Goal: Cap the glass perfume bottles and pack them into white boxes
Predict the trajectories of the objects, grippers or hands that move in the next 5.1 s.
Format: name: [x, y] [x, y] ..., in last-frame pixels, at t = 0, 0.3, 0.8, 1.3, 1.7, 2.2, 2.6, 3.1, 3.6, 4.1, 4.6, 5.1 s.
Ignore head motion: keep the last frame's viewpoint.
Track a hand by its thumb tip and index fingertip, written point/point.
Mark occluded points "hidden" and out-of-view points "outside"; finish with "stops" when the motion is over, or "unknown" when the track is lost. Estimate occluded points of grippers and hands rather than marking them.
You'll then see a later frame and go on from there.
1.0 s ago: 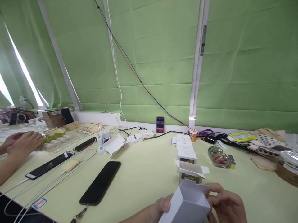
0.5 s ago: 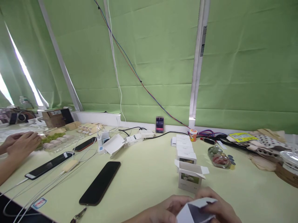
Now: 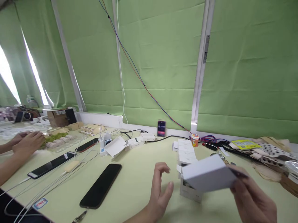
plain white cardboard box insert: [209, 174] [201, 153] [198, 160] [200, 171] [197, 172] [191, 176] [193, 178] [194, 180] [194, 180] [194, 179] [191, 177] [192, 175]
white perfume box with printed picture: [191, 189] [190, 182] [191, 185] [192, 191] [194, 191] [191, 188] [192, 189] [193, 191] [193, 191] [195, 190] [191, 188] [194, 189]
left hand: [171, 181]/[171, 172] [194, 187]/[187, 171] [183, 182]/[187, 182] [182, 187]/[183, 181] [185, 190]/[183, 182] [182, 187]/[181, 174] [183, 187]/[186, 180] [183, 186]/[190, 187] [183, 186]/[190, 186] [187, 183]/[190, 185] [187, 181]/[189, 172] [185, 180]/[187, 170]
right hand: [235, 181]/[224, 174] [219, 148]/[217, 156] [213, 152]/[210, 158] [210, 162]/[213, 172] [206, 162]/[207, 171] [199, 179]/[203, 187] [198, 169]/[199, 178] [195, 168]/[192, 175] [200, 172]/[198, 180] [198, 191]/[195, 184] [193, 183]/[191, 181] [205, 173]/[197, 167]

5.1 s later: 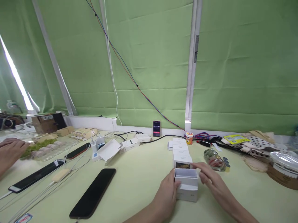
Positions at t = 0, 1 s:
right hand: [198, 171]/[191, 166] [226, 158]/[221, 156]

